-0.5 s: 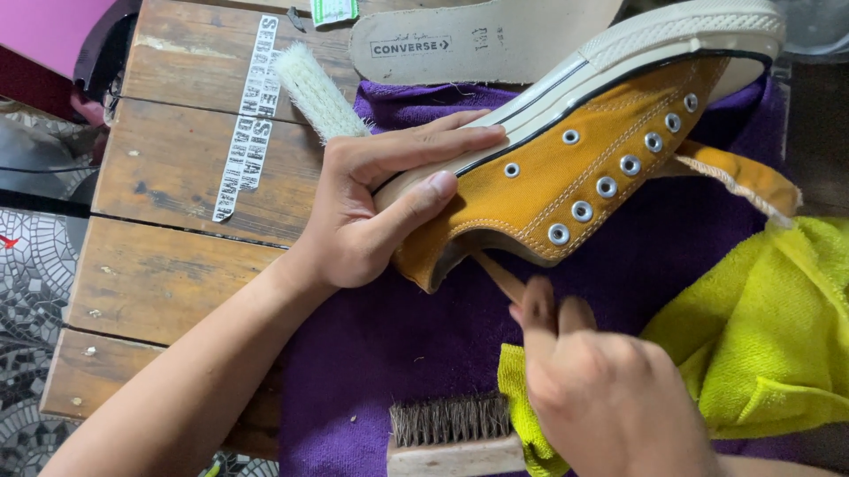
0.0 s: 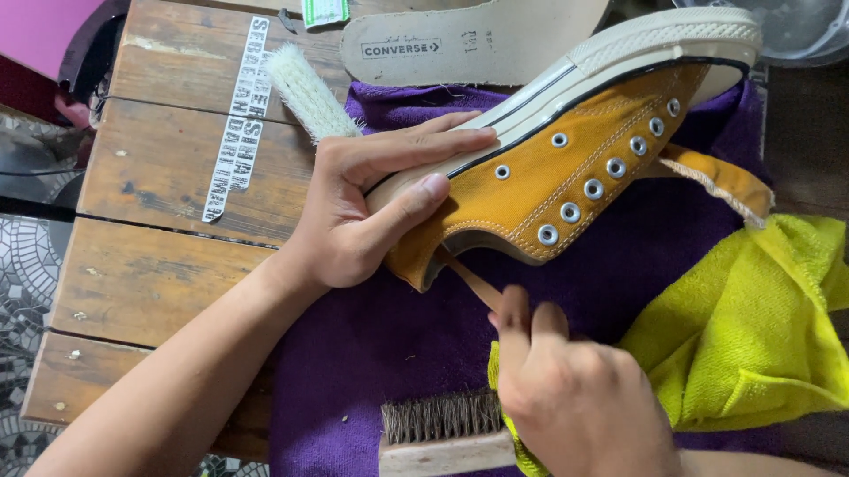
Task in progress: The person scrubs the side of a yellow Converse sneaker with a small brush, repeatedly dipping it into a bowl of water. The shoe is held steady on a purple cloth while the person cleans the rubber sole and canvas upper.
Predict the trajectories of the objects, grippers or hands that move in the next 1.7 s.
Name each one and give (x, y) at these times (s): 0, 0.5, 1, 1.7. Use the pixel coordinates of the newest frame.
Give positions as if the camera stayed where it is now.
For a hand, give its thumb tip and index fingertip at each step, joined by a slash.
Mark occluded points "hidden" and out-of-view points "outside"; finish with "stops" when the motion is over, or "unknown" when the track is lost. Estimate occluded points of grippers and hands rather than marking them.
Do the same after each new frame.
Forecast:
small brush with thin tan handle: (484, 291) (497, 264) (489, 292) (487, 285)
right hand: (518, 331)/(518, 292) (522, 301)/(527, 274) (510, 326)/(527, 296) (521, 317)/(529, 291)

